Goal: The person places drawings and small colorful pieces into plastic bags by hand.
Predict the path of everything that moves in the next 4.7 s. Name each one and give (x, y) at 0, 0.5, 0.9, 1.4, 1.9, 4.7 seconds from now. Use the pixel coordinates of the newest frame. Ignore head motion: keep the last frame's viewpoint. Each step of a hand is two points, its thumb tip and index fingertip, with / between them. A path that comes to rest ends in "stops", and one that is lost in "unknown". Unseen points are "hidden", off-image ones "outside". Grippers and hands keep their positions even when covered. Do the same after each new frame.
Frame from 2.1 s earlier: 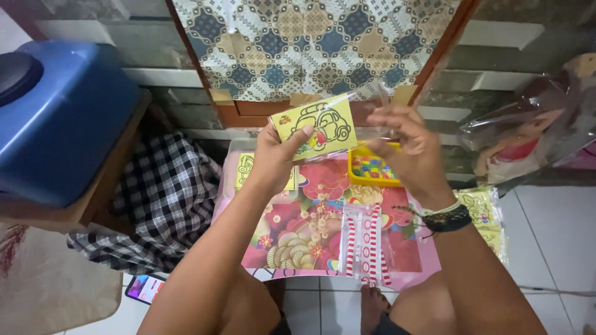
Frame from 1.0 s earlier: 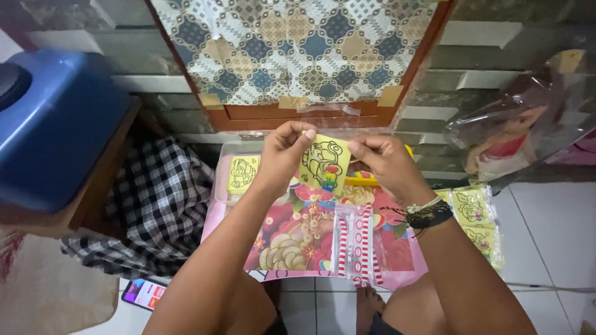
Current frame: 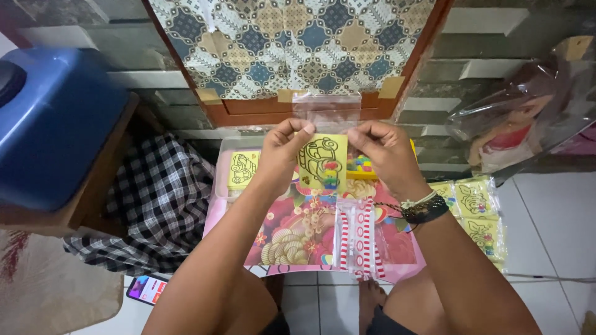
clear bag packed with a yellow car drawing and colorful pieces: (323, 158) (325, 157) (329, 156) (325, 154) (325, 155) (470, 280)
left hand: (311, 128)/(311, 129) (311, 117)/(318, 130) (326, 141)/(333, 136) (319, 141)/(323, 123) (316, 149)/(320, 138) (279, 173)/(282, 169)
right hand: (346, 132)/(346, 139) (347, 130)/(347, 133) (350, 127)/(349, 131) (339, 146)/(342, 126) (340, 148)/(340, 137) (491, 277)/(498, 272)

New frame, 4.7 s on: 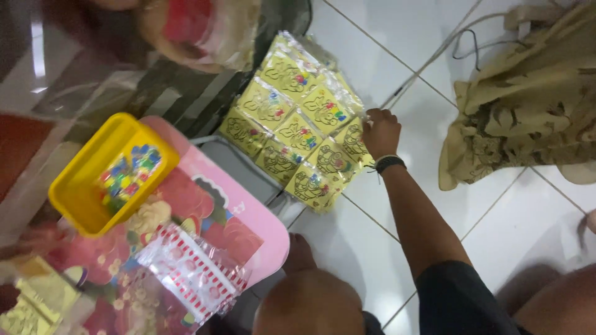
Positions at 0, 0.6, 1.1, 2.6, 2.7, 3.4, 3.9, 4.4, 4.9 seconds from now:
clear bag packed with a yellow car drawing and colorful pieces: (354, 141) (292, 233) hidden hidden hidden hidden hidden hidden hidden
clear plastic bag: hidden hidden (204, 250) outside outside outside outside outside outside
left hand: (17, 320)/(26, 300) (22, 328)/(22, 315) outside outside outside outside outside outside outside
right hand: (366, 124)/(368, 114) (110, 181)/(117, 173) (167, 235)/(153, 219) outside outside outside outside outside outside

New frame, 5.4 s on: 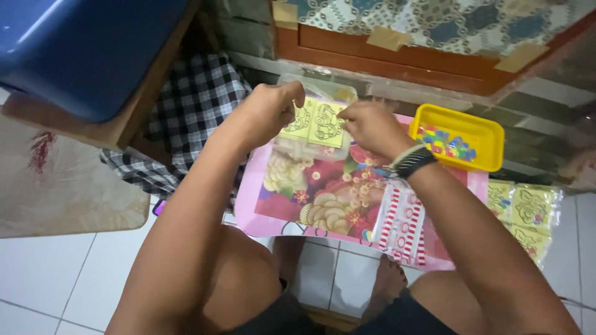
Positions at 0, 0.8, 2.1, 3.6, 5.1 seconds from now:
clear plastic bag: (312, 96) (304, 95) (430, 134) (434, 124) (432, 85)
yellow card with a car drawing: (327, 124) (328, 124) (457, 132) (412, 129) (408, 86)
left hand: (289, 118)/(300, 106) (280, 118)/(288, 101) (413, 148)/(453, 83) (401, 142)/(405, 111) (383, 93)/(391, 78)
right hand: (345, 124)/(338, 118) (342, 114)/(343, 118) (497, 133)/(498, 127) (462, 132)/(462, 136) (542, 102)/(545, 97)

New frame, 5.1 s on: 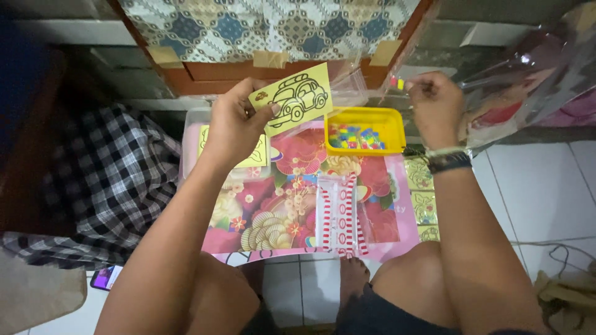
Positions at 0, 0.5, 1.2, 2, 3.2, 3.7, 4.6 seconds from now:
clear plastic bag: (309, 93) (317, 108) (320, 113) (286, 93) (188, 83) (194, 79) (252, 84)
yellow card with a car drawing: (292, 98) (300, 110) (307, 114) (282, 95) (168, 86) (176, 85) (234, 86)
strip of small colorful pieces: (399, 84) (359, 104) (334, 114) (279, 114) (176, 111) (183, 108) (237, 108)
thin wooden stick: hidden hidden hidden hidden hidden (295, 118) (349, 57)
left hand: (270, 110)/(272, 95) (284, 117)/(280, 100) (291, 120)/(288, 103) (258, 92)/(261, 83) (145, 90)/(148, 84) (154, 88)/(157, 76) (216, 86)/(216, 83)
right hand: (411, 85)/(412, 80) (374, 98)/(374, 87) (346, 112)/(347, 103) (343, 75)/(314, 68) (282, 123)/(288, 131) (292, 122)/(288, 117) (364, 57)/(366, 55)

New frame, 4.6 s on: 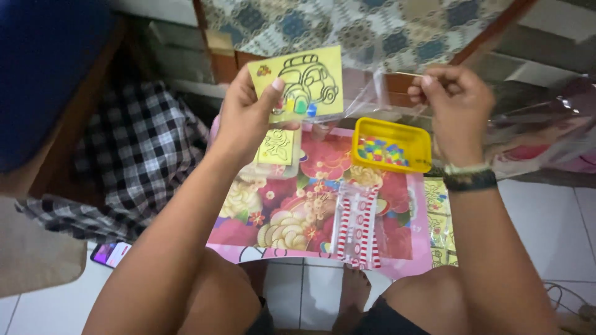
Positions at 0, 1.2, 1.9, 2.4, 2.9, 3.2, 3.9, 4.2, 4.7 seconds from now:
clear plastic bag: (317, 86) (366, 113) (375, 132) (365, 112) (364, 102) (354, 94) (355, 83) (386, 101) (368, 144)
yellow card with a car drawing: (298, 85) (352, 111) (365, 131) (348, 109) (346, 103) (333, 95) (332, 87) (368, 106) (362, 151)
strip of small colorful pieces: (296, 107) (346, 132) (360, 148) (348, 131) (343, 125) (330, 117) (332, 115) (369, 131) (377, 164)
thin wooden stick: (408, 74) (416, 121) hidden hidden hidden hidden hidden hidden hidden
left hand: (282, 82)/(280, 79) (333, 106)/(335, 93) (352, 126)/(350, 115) (346, 110)/(332, 96) (342, 101)/(327, 92) (328, 92)/(314, 88) (325, 92)/(309, 79) (360, 117)/(333, 80) (358, 120)/(359, 117)
right hand: (423, 77)/(426, 75) (434, 127)/(434, 120) (378, 142)/(384, 137) (420, 122)/(398, 122) (401, 134)/(401, 123) (411, 123)/(406, 117) (429, 120)/(440, 99) (417, 113)/(412, 111) (394, 129)/(389, 126)

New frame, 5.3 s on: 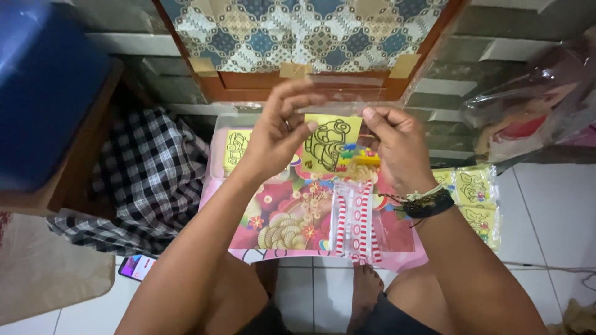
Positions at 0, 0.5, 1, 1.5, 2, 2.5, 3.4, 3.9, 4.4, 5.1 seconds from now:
clear plastic bag: (334, 136) (322, 131) (321, 135) (316, 143) (324, 145) (384, 155) (511, 267) (487, 268) (497, 253) hidden
yellow card with a car drawing: (332, 143) (320, 141) (317, 142) (315, 143) (323, 145) (383, 155) (511, 267) (487, 268) (497, 253) hidden
strip of small colorful pieces: (346, 156) (333, 152) (334, 152) (338, 154) (342, 156) (402, 168) (522, 280) (494, 276) (505, 255) hidden
left hand: (314, 121)/(306, 77) (312, 117)/(318, 102) (314, 134)/(318, 115) (309, 134)/(308, 126) (307, 127)/(307, 118) (355, 129)/(353, 122) unknown
right hand: (366, 109)/(360, 111) (353, 123)/(362, 105) (345, 133)/(348, 116) (343, 132)/(346, 128) (349, 129)/(352, 124) (396, 138)/(400, 137) (521, 270)/(523, 269) (458, 257)/(454, 254) (458, 208)/(462, 202) (411, 167)/(410, 162)

